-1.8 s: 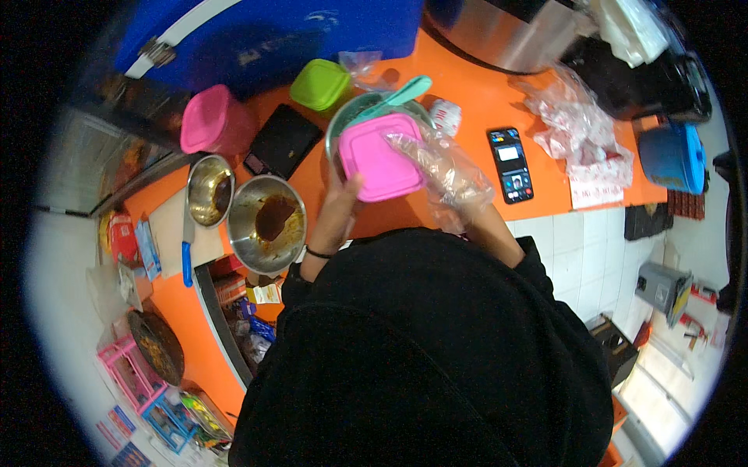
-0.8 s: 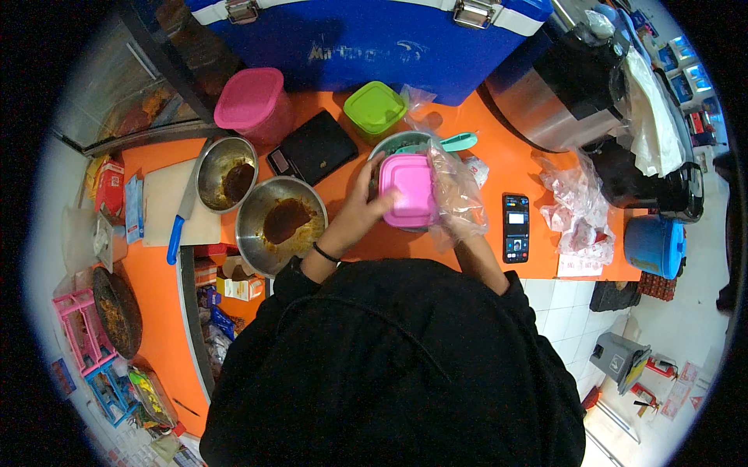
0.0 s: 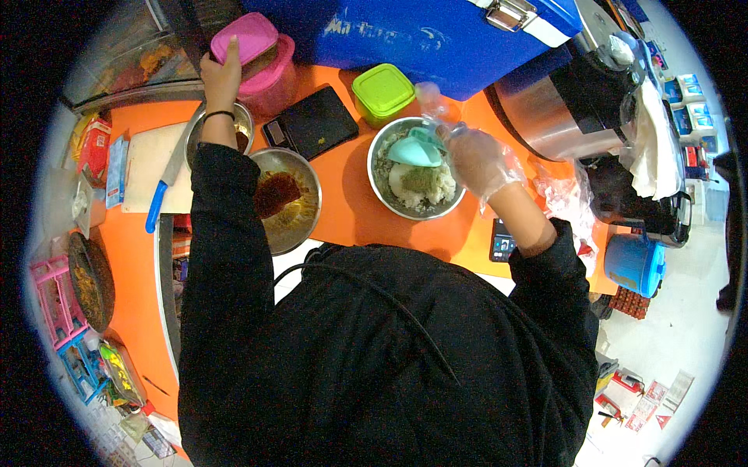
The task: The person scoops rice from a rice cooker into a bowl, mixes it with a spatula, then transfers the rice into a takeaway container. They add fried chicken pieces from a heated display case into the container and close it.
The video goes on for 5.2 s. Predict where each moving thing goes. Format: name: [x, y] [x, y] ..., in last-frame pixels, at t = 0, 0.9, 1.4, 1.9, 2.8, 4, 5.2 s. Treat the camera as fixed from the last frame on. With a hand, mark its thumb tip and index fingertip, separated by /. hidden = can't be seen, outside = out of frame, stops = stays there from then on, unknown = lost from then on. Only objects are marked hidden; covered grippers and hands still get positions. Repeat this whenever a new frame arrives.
teal rice scoop: [421, 147] [442, 154] [442, 183] [483, 185] [436, 186] [421, 182] [425, 167]
steel bowl of rice: [417, 168] [419, 174] [425, 185] [425, 185] [421, 175] [421, 181] [410, 174]
clear plastic bag: [435, 105] [430, 105] [465, 115] [509, 93] [410, 108] stops
left hand: [235, 39]/[203, 49] [383, 200]/[375, 192] [451, 128]/[441, 117] [485, 111]/[498, 99] [390, 199]/[384, 196] [388, 197]/[378, 192] [389, 204]/[379, 200]
right hand: [453, 147]/[445, 134] [471, 172]/[458, 157] [481, 217]/[473, 187] [506, 229]/[509, 188] [480, 207]/[461, 174] [451, 195]/[439, 164] [462, 178]/[448, 150]

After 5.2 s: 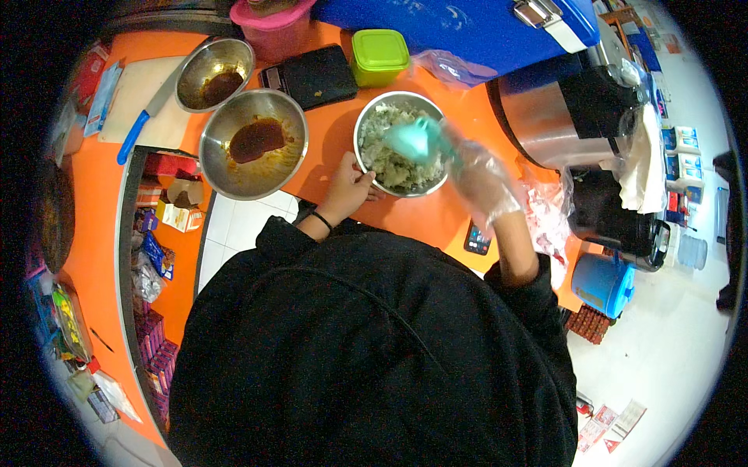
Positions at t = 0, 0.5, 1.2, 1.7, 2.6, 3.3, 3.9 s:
teal rice scoop: [418, 139] [429, 158] [399, 141] [438, 131] [421, 125] [441, 132] [422, 114]
left hand: [373, 171]/[364, 165] [388, 167]/[378, 159] [371, 167]/[363, 157] [370, 164]/[361, 157] [373, 164]/[365, 158] [374, 164]/[366, 158] [367, 162]/[359, 154]
right hand: [454, 156]/[445, 127] [449, 186]/[442, 178] [429, 164]/[434, 140] [444, 161]/[436, 133] [453, 148]/[453, 128] [442, 171]/[443, 148] [448, 135]/[441, 106]

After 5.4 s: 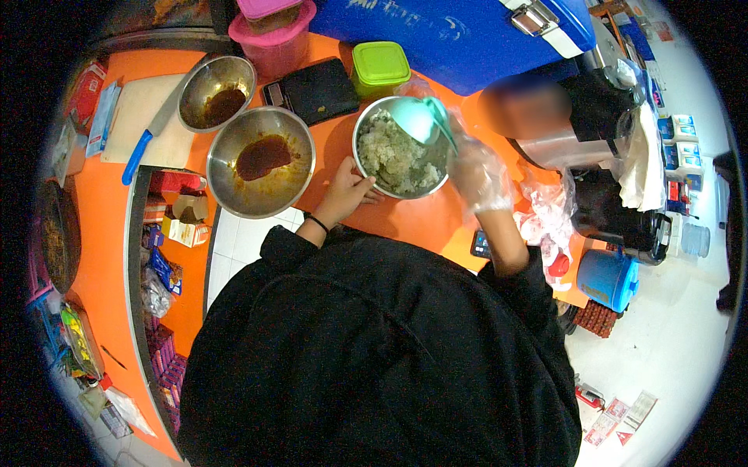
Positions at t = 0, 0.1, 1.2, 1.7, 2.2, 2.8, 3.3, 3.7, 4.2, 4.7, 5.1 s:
teal rice scoop: [422, 118] [395, 124] [419, 116] [432, 162] [425, 168] [404, 149] [443, 122] [430, 128] [427, 179] [451, 151] [407, 144]
steel bowl of rice: [402, 147] [399, 143] [403, 143] [412, 146] [408, 144] [407, 151] [409, 154] [410, 157] [416, 157] [411, 154] [407, 153]
left hand: [373, 176]/[364, 169] [372, 173]/[364, 167] [373, 169]/[367, 165] [397, 173]/[388, 168] [385, 175]/[377, 169] [375, 177]/[368, 172] [374, 177]/[367, 170] [375, 177]/[369, 168] [392, 185]/[385, 176] [378, 179]/[370, 172] [377, 178]/[367, 170]
right hand: [452, 150]/[453, 122] [437, 158]/[425, 133] [457, 147]/[451, 123] [454, 188]/[446, 175] [437, 194]/[433, 196] [445, 184]/[439, 148] [452, 157]/[451, 124] [465, 156]/[462, 138] [440, 206]/[434, 200] [461, 194]/[467, 159] [446, 169]/[435, 137]

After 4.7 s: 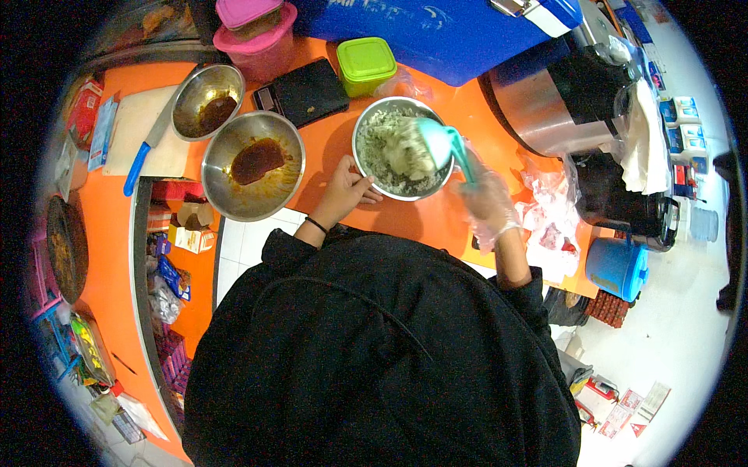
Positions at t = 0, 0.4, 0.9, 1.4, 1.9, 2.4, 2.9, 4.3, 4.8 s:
teal rice scoop: [443, 142] [399, 138] [413, 125] [432, 128] [419, 176] [448, 146] [403, 148] [363, 158] [367, 148]
steel bowl of rice: [403, 148] [400, 147] [396, 149] [404, 154] [410, 152] [402, 148] [396, 144] [376, 138] [376, 138]
stack of red takeaway boxes: [85, 107] [85, 107] [85, 107] [85, 107] [85, 107] [85, 107] [85, 107] [85, 107] [70, 101]
left hand: [372, 175]/[363, 169] [370, 174]/[360, 168] [370, 180]/[361, 171] [369, 178]/[363, 172] [388, 185]/[380, 174] [375, 179]/[365, 172] [369, 177]/[359, 169] [116, 101]/[105, 93] [139, 43]/[140, 27]
right hand: [456, 186]/[461, 150] [441, 162]/[427, 130] [439, 154]/[440, 116] [465, 161]/[461, 138] [430, 209]/[427, 205] [454, 187]/[466, 153] [439, 181]/[436, 141] [338, 153]/[356, 123] [315, 230]/[337, 207]

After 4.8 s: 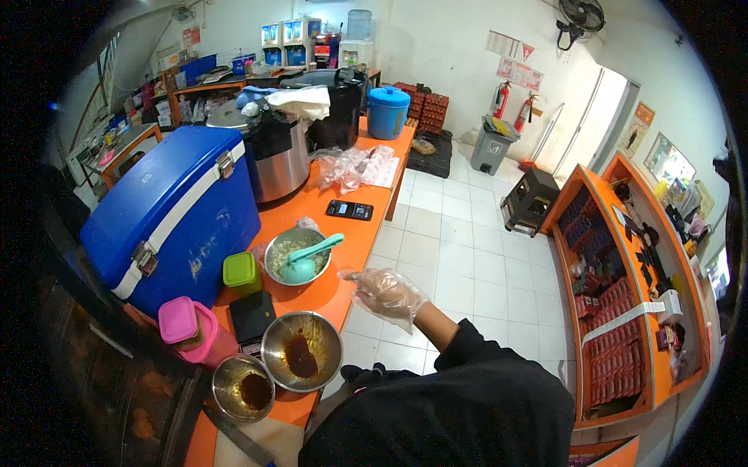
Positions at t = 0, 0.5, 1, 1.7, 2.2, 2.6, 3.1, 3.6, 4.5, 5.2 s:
stack of red takeaway boxes: hidden hidden outside [279, 442] [290, 438] [289, 437] outside outside stops
red paper takeaway box: hidden hidden hidden hidden hidden hidden [230, 418] [278, 458] outside outside
right hand: [359, 295]/[345, 275] [321, 304]/[302, 287] outside [274, 454]/[262, 442] [274, 434]/[262, 435] [269, 439]/[278, 437] [233, 372]/[248, 369] [261, 415]/[247, 411] outside [333, 248]/[319, 241]

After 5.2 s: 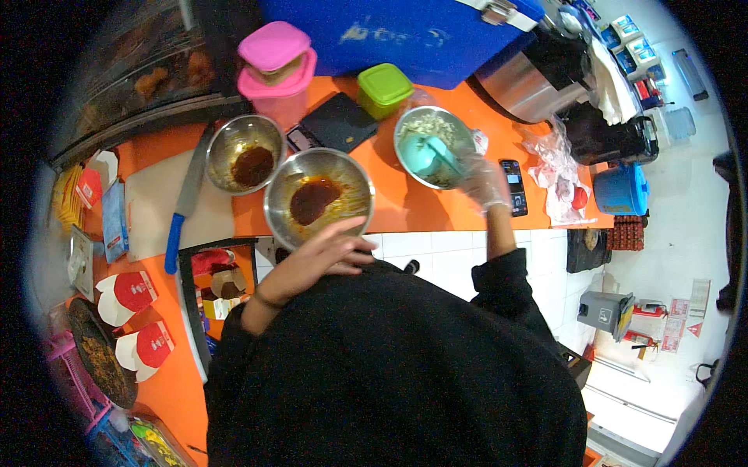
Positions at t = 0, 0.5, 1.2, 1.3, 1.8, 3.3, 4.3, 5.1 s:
teal rice scoop: [427, 152] [454, 140] [466, 138] [464, 135] [461, 168] [382, 147] [121, 355] [484, 134]
left hand: [350, 241]/[361, 220] [411, 176]/[400, 170] [404, 177]/[394, 172] [404, 177]/[394, 172] [411, 169]/[403, 162] [317, 218]/[300, 196] [173, 335]/[146, 348] [291, 287]/[294, 274]
right hand: [456, 172]/[456, 151] [467, 159]/[465, 139] [480, 151]/[472, 132] [479, 145]/[469, 121] [475, 177]/[460, 163] [426, 159]/[418, 166] [143, 334]/[119, 316] [496, 154]/[496, 135]

